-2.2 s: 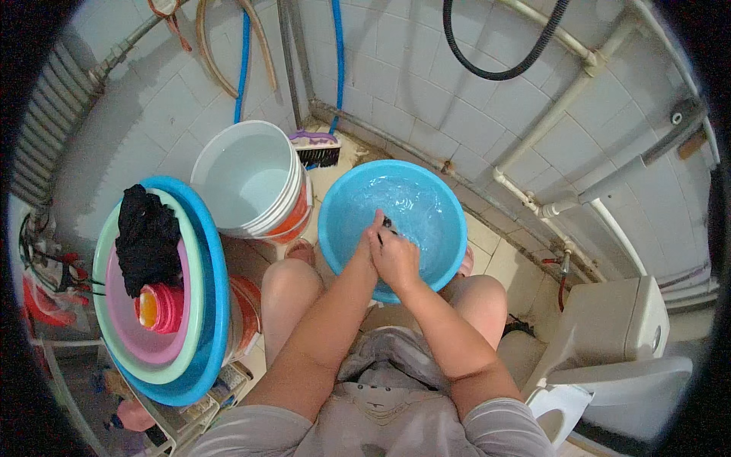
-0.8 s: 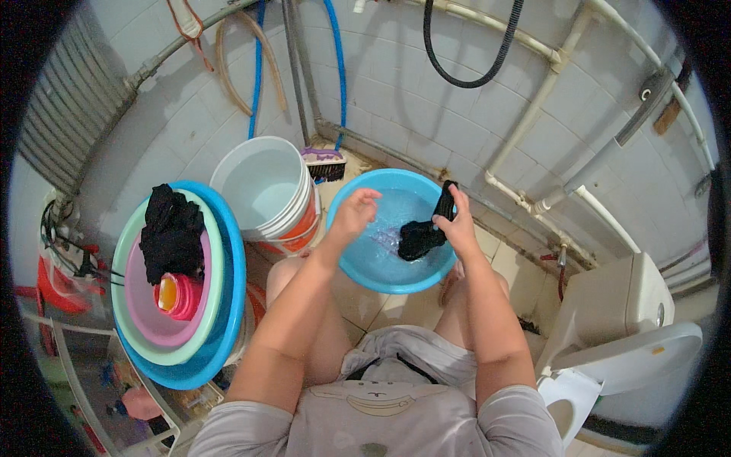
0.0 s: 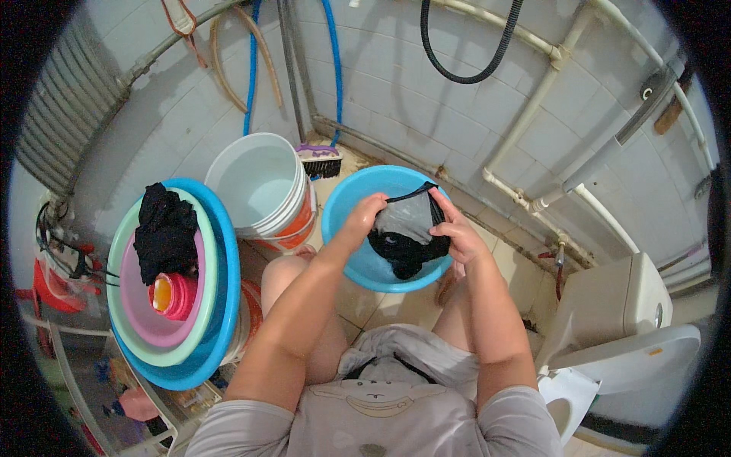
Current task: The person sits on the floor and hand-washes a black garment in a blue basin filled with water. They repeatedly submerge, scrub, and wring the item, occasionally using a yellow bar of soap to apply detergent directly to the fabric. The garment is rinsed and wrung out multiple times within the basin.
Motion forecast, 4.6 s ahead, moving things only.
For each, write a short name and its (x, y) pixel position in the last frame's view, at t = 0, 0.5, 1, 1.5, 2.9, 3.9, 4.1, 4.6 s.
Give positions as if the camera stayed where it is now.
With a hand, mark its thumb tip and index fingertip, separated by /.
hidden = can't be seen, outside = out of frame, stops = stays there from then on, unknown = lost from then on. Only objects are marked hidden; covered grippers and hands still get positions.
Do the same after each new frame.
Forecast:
black underwear with grey lining: (408, 231) (392, 236) (395, 237) (391, 238) (391, 234) (393, 216) (406, 231) (403, 224)
left hand: (384, 202)/(391, 200) (385, 194)/(395, 200) (385, 204)/(388, 209) (380, 204)/(376, 209) (379, 174)/(385, 189) (385, 206)/(398, 214) (397, 208)/(408, 209) (387, 240)/(384, 210)
right hand: (435, 232)/(428, 192) (430, 212)/(427, 197) (413, 204)/(413, 188) (406, 213)/(406, 213) (403, 215)/(408, 214) (372, 234)/(374, 235) (416, 192)/(417, 206) (419, 194)/(403, 198)

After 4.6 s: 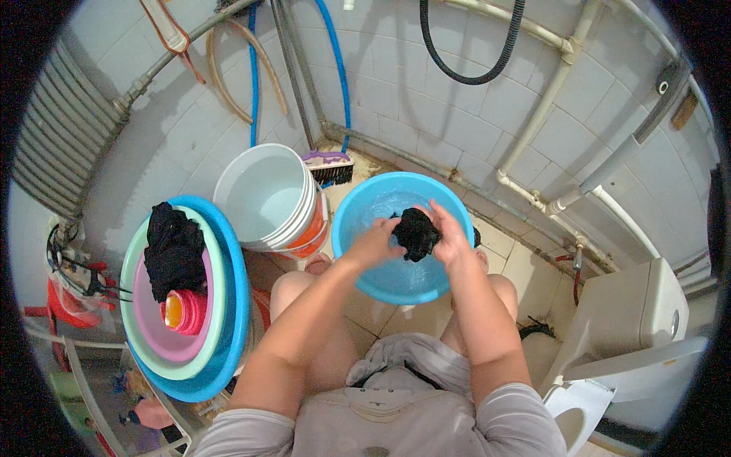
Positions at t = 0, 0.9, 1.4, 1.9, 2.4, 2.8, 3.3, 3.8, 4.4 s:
black underwear with grey lining: (416, 233) (409, 227) (390, 223) (395, 219) (425, 213) (407, 205) (408, 211) (420, 214) (445, 217)
left hand: (401, 250)/(397, 219) (371, 194)/(383, 197) (362, 176)/(388, 182) (361, 172)/(358, 177) (407, 216)/(400, 201) (372, 183)/(389, 179) (376, 202)/(384, 190) (382, 204)/(379, 207) (406, 248)/(412, 248)
right hand: (432, 203)/(415, 206) (441, 223)/(439, 216) (401, 245)/(400, 237) (415, 226)/(409, 223) (445, 193)/(426, 193) (417, 215)/(420, 199) (445, 198)/(428, 195) (442, 197)/(427, 193) (462, 196)/(466, 183)

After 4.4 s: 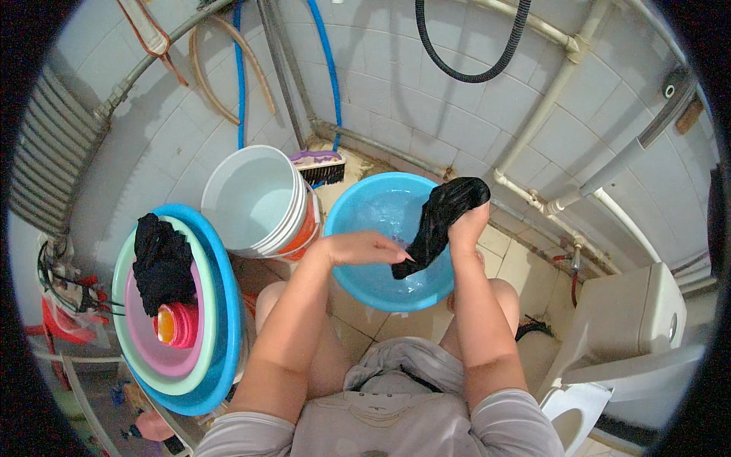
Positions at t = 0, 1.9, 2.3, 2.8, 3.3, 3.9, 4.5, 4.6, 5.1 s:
black underwear with grey lining: (441, 221) (417, 225) (391, 216) (376, 224) (384, 218) (415, 236) (406, 200) (403, 200) (381, 216)
left hand: (401, 257)/(407, 254) (358, 179)/(360, 179) (341, 170)/(346, 171) (364, 185)/(369, 188) (369, 187)/(373, 187) (398, 218)/(397, 204) (341, 172)/(345, 172) (338, 173)/(344, 174) (334, 173)/(339, 170)
right hand: (459, 199)/(463, 185) (442, 212)/(435, 195) (454, 222)/(448, 209) (386, 233)/(396, 212) (398, 219)/(403, 206) (434, 197)/(423, 190) (459, 189)/(456, 179) (451, 191)/(450, 180) (415, 222)/(417, 208)

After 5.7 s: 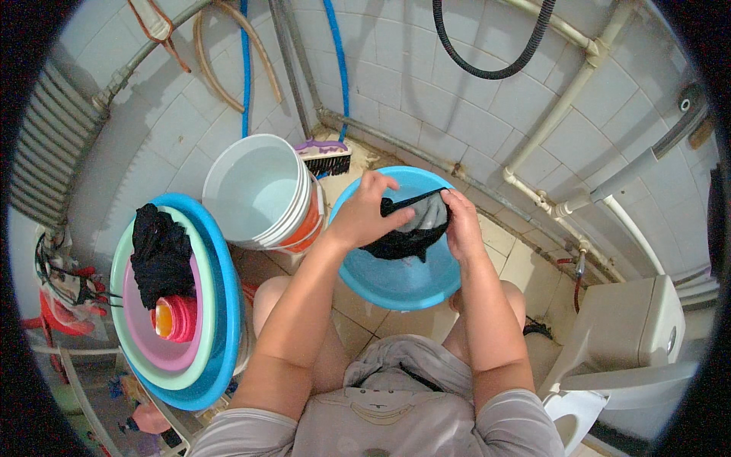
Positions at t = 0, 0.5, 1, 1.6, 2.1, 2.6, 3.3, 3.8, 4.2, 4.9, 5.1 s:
black underwear with grey lining: (413, 227) (408, 235) (387, 239) (347, 258) (345, 262) (376, 252) (406, 293) (406, 297) (410, 259) (415, 255) (410, 253)
yellow soap bar: (163, 318) (163, 318) (163, 318) (165, 321) (166, 313) (156, 282) (424, 235) (419, 235) (390, 218) (400, 241) (377, 234)
left hand: (397, 213)/(393, 188) (385, 197)/(390, 204) (366, 191)/(365, 183) (158, 311)/(152, 311) (162, 316)/(151, 307) (140, 298)/(149, 281) (418, 254)/(413, 213) (421, 251)/(407, 210) (403, 231)/(387, 203) (405, 255)/(395, 229) (388, 252)/(387, 228)
right hand: (443, 194)/(435, 194) (428, 215)/(417, 212) (398, 225)/(388, 216) (363, 205)/(342, 211) (369, 231)/(351, 211) (405, 212)/(388, 206) (459, 226)/(413, 217) (471, 230)/(415, 220) (470, 223)/(419, 210) (430, 237)/(406, 225) (423, 234)/(414, 224)

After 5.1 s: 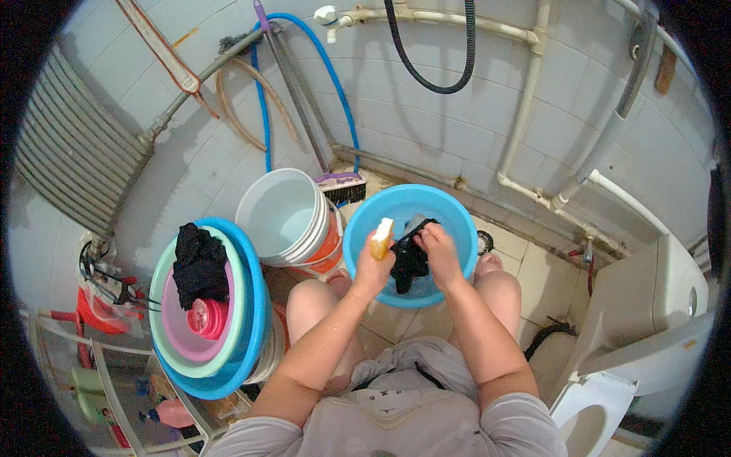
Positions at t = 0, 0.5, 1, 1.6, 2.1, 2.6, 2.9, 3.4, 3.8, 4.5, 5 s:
black underwear with grey lining: (411, 252) (424, 225) (415, 266) (421, 227) (410, 229) (408, 228) (421, 228) (398, 262) (397, 263) (406, 261) (409, 256)
yellow soap bar: (382, 239) (428, 273) (410, 216) (435, 246) (437, 249) (432, 244) (430, 249) (347, 226) (165, 293) (185, 307) (198, 316)
left hand: (391, 253)/(389, 233) (437, 287)/(426, 253) (419, 230)/(397, 196) (437, 258)/(423, 221) (439, 256)/(427, 217) (436, 259)/(424, 219) (432, 260)/(420, 224) (328, 207)/(353, 210) (164, 280)/(169, 270) (185, 283)/(181, 275) (389, 218)/(405, 226)
right hand: (420, 235)/(413, 228) (447, 215)/(418, 212) (446, 228)/(404, 230) (461, 228)/(418, 225) (457, 228)/(416, 225) (458, 229)/(413, 229) (464, 228)/(416, 227) (442, 227)/(390, 233) (430, 222)/(387, 228) (425, 224)/(401, 224) (425, 239)/(413, 231)

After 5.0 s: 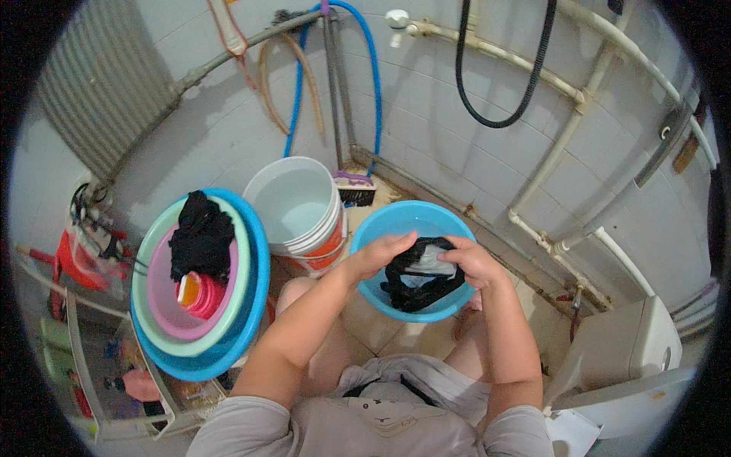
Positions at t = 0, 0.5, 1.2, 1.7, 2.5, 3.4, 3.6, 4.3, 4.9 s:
black underwear with grey lining: (421, 272) (410, 247) (427, 260) (405, 235) (415, 235) (412, 237) (422, 254) (427, 246) (409, 268)
left hand: (413, 232)/(423, 243) (387, 204)/(396, 206) (420, 231)/(433, 240) (387, 186)/(397, 189) (398, 210)/(412, 217) (411, 230)/(424, 234) (420, 231)/(435, 235) (421, 211)/(423, 221) (417, 229)/(432, 239)
right hand: (439, 259)/(427, 248) (450, 233)/(442, 238) (427, 225)/(429, 227) (429, 255)/(427, 241) (401, 244)/(406, 249) (406, 250)/(406, 250) (419, 236)/(420, 234) (447, 237)/(449, 231) (419, 233)/(420, 243)

